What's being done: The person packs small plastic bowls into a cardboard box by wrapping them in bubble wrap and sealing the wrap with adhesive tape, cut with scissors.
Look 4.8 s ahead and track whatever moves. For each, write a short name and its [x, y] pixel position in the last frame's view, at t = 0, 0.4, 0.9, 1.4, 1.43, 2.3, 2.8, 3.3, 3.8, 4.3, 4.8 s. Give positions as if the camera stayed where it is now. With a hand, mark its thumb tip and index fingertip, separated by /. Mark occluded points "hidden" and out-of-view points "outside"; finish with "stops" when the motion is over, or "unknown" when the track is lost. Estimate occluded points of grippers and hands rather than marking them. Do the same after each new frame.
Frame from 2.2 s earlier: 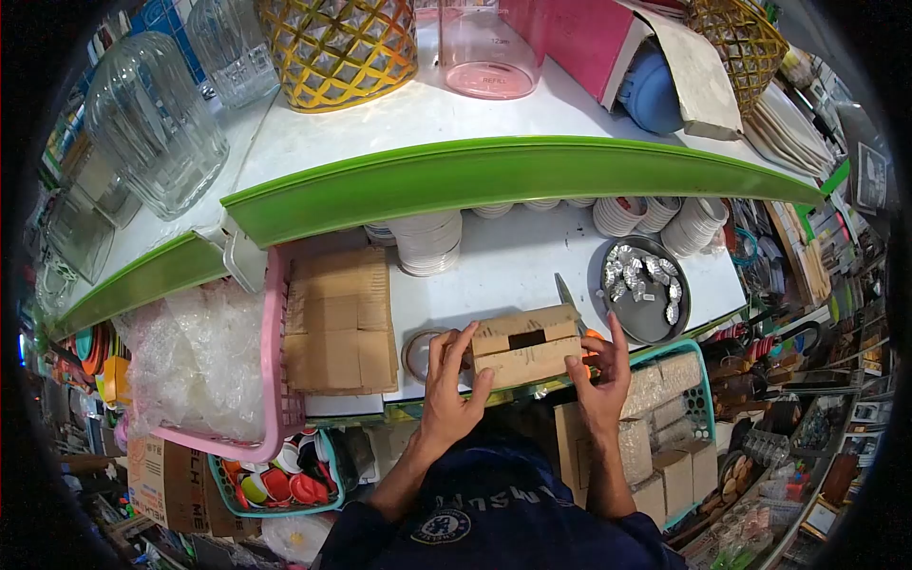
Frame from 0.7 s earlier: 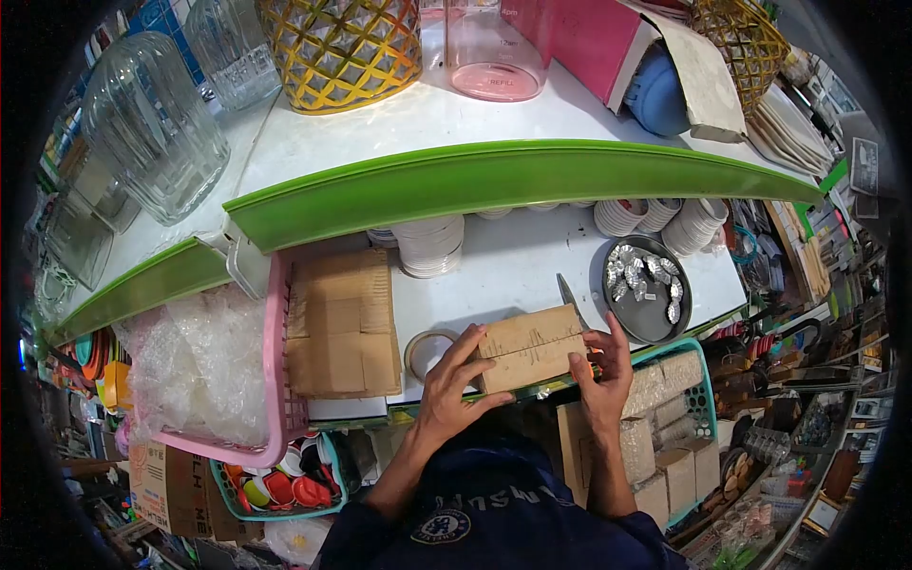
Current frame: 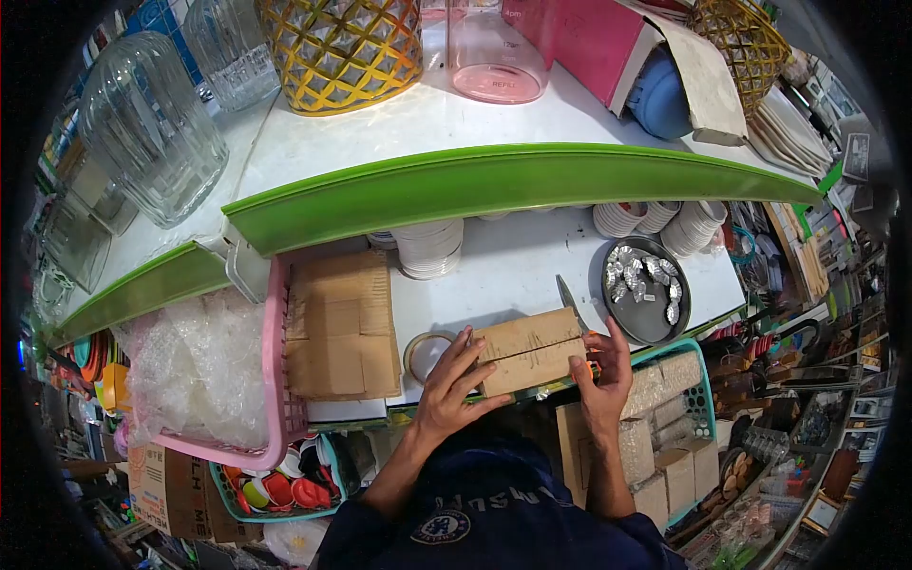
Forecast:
small brown cardboard box: [530, 351] [529, 352] [529, 351] [528, 350] [527, 350] [515, 354] stops
right hand: [573, 358]/[605, 319] [572, 358]/[602, 320] [572, 358]/[601, 318] [573, 352]/[586, 327] [572, 352]/[583, 331] [501, 352]/[503, 342] [495, 353]/[504, 343] [500, 355]/[502, 345] [498, 346]/[504, 321] [494, 348]/[500, 317] [499, 363]/[488, 317]

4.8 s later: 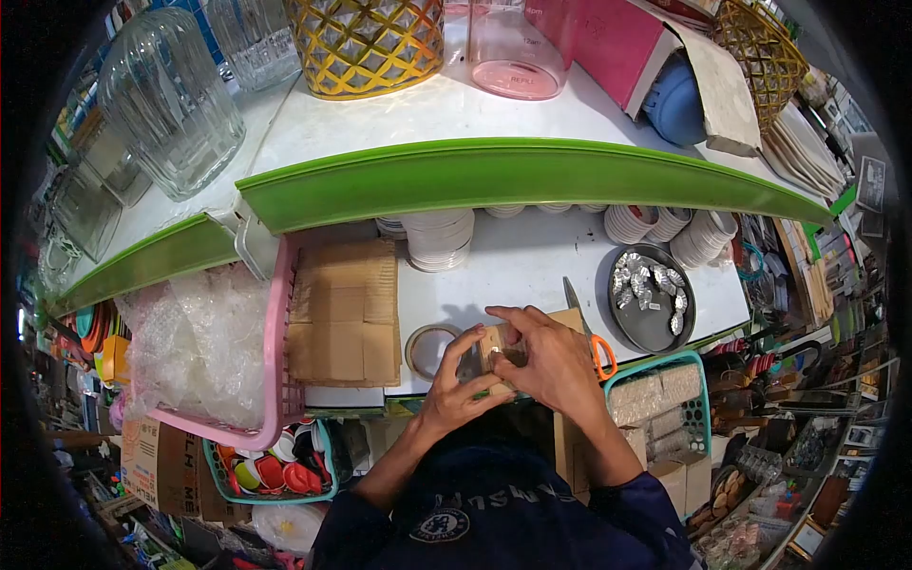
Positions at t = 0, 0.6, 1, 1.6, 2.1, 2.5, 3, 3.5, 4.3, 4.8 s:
small brown cardboard box: [513, 352] [514, 351] [513, 350] [514, 350] [519, 351] [510, 342] [525, 370] [541, 335] [542, 319] [543, 330]
left hand: [509, 395]/[502, 371] [509, 393]/[505, 371] [510, 394]/[505, 370] [511, 392]/[493, 352] [510, 393]/[501, 367] [469, 353]/[447, 329] [466, 334]/[479, 330] [468, 352]/[480, 338] [540, 343]/[536, 301] [534, 364]/[512, 299]
right hand: [501, 361]/[493, 313] [503, 350]/[496, 312] [507, 349]/[498, 309] [507, 358]/[499, 312] [519, 357]/[510, 318] [605, 320]/[603, 287] [580, 362]/[559, 354] [578, 355]/[584, 300] [561, 357]/[570, 298] [590, 326]/[575, 293]

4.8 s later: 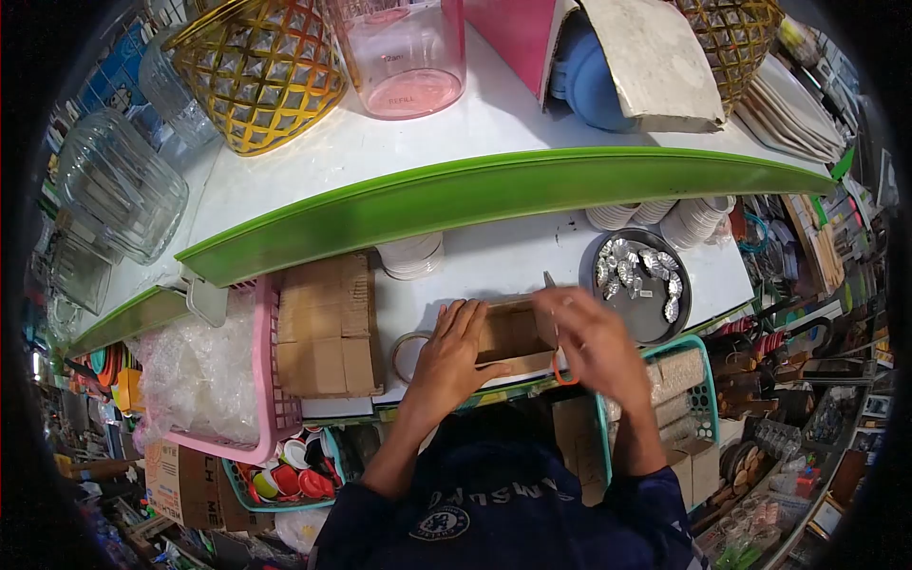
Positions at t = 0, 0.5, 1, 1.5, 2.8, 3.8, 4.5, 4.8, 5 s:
small brown cardboard box: [510, 336] [505, 333] [505, 333] [503, 328] [499, 322] stops
left hand: [509, 369]/[481, 304] [504, 368]/[474, 298] [504, 366]/[451, 294] [498, 358]/[453, 291] [377, 429]/[377, 421] [306, 491]/[307, 485] [285, 484]/[269, 478] stops
right hand: [556, 331]/[536, 298] [533, 369]/[538, 291] [530, 369]/[540, 289] [529, 363]/[534, 288] [515, 381]/[492, 386] [296, 473]/[290, 460] [295, 474]/[286, 466] [282, 478]/[266, 467] [283, 473]/[270, 466]

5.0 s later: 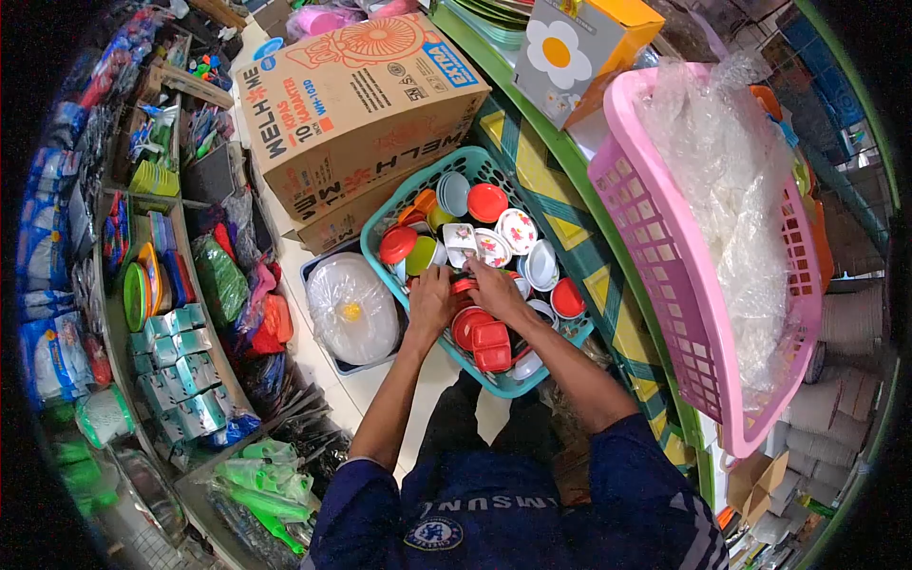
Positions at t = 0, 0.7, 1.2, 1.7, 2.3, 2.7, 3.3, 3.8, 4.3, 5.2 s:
red two-compartment plastic dish: [462, 288] [488, 329] [570, 409] [655, 478] [705, 539] [721, 556] [714, 557] [707, 556] [714, 546] [709, 545]
red two-compartment plastic dish: hidden hidden hidden hidden [702, 545] [717, 561] [710, 561] [704, 560] [712, 546] [719, 523]
black two-compartment plastic dish: hidden hidden hidden [670, 453] [716, 503] [739, 516] [736, 530] [737, 527] [726, 527] hidden
left hand: [455, 297]/[448, 274] [465, 312]/[465, 290] [537, 386]/[555, 367] [641, 449]/[660, 438] [723, 483]/[724, 488] [753, 499]/[755, 489] [748, 515]/[752, 502] [750, 513]/[754, 500] [733, 525]/[736, 506] [728, 517]/[726, 508]
right hand: [471, 288]/[468, 263] [502, 322]/[503, 310] [588, 407]/[613, 383] [669, 481]/[696, 472] [717, 538]/[726, 532] [728, 563]/[732, 553] [720, 561]/[723, 552] [717, 558]/[720, 548] [721, 547]/[730, 538] [720, 544]/[727, 539]

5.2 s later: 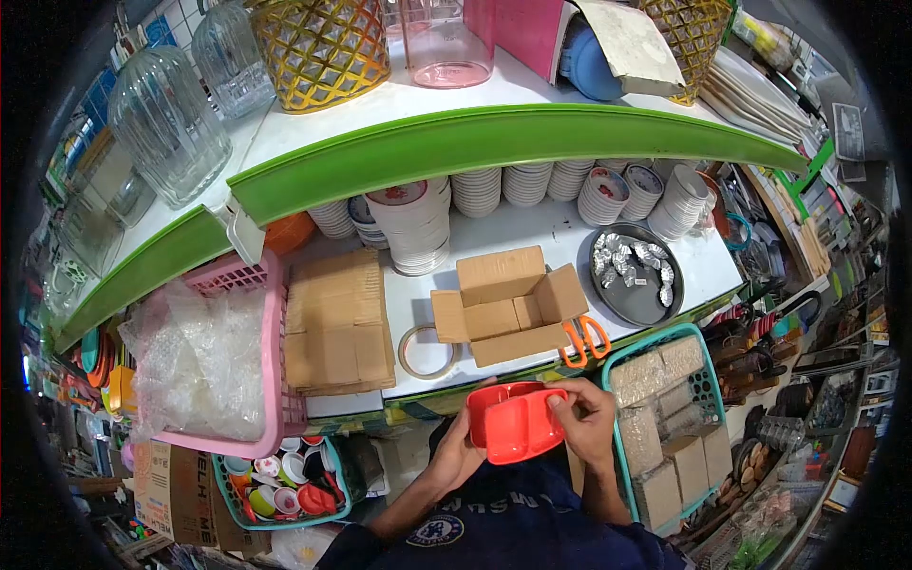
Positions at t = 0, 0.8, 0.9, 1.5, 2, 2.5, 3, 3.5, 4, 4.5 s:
red two-compartment plastic dish: [522, 426] [580, 407] [566, 408] [540, 409] [528, 414] [544, 415] [582, 392] [618, 384] [623, 363] [621, 358]
small fluted metal mold: hidden hidden hidden hidden hidden hidden hidden [644, 266] [652, 287] [657, 316]
left hand: [463, 406]/[490, 382] [458, 397]/[493, 371] [470, 400]/[502, 373] [514, 416]/[523, 377] [489, 406]/[510, 373] [512, 401]/[534, 377] [554, 377]/[568, 358] [597, 369]/[603, 353] [598, 344]/[607, 335] [594, 337]/[610, 332]
right hand: [547, 398]/[547, 383] [600, 378]/[596, 370] [591, 380]/[586, 372] [570, 390]/[564, 376] [570, 390]/[552, 384] [596, 384]/[595, 372] [654, 285]/[657, 261] [641, 279]/[649, 274] [657, 298]/[660, 288] [663, 321]/[662, 300]

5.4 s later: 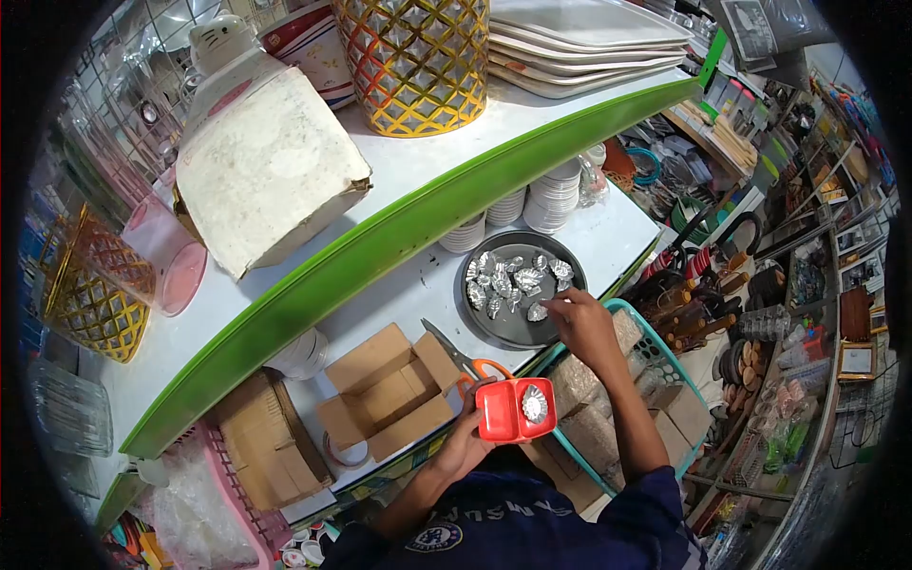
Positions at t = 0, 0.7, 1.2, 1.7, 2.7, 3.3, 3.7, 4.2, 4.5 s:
small fluted metal mold: [537, 311] [532, 318] [543, 400] [540, 412] stops
small fluted metal mold: [529, 278] [529, 278] [529, 278] [529, 278] [529, 286] [501, 416] stops
right hand: [557, 315]/[548, 305] [551, 311]/[552, 307] [554, 385]/[545, 376] [543, 398]/[529, 380] [550, 296]/[548, 288] [531, 421]/[517, 412] [535, 322]/[528, 311] [535, 303]/[536, 297] [539, 302]/[540, 292]

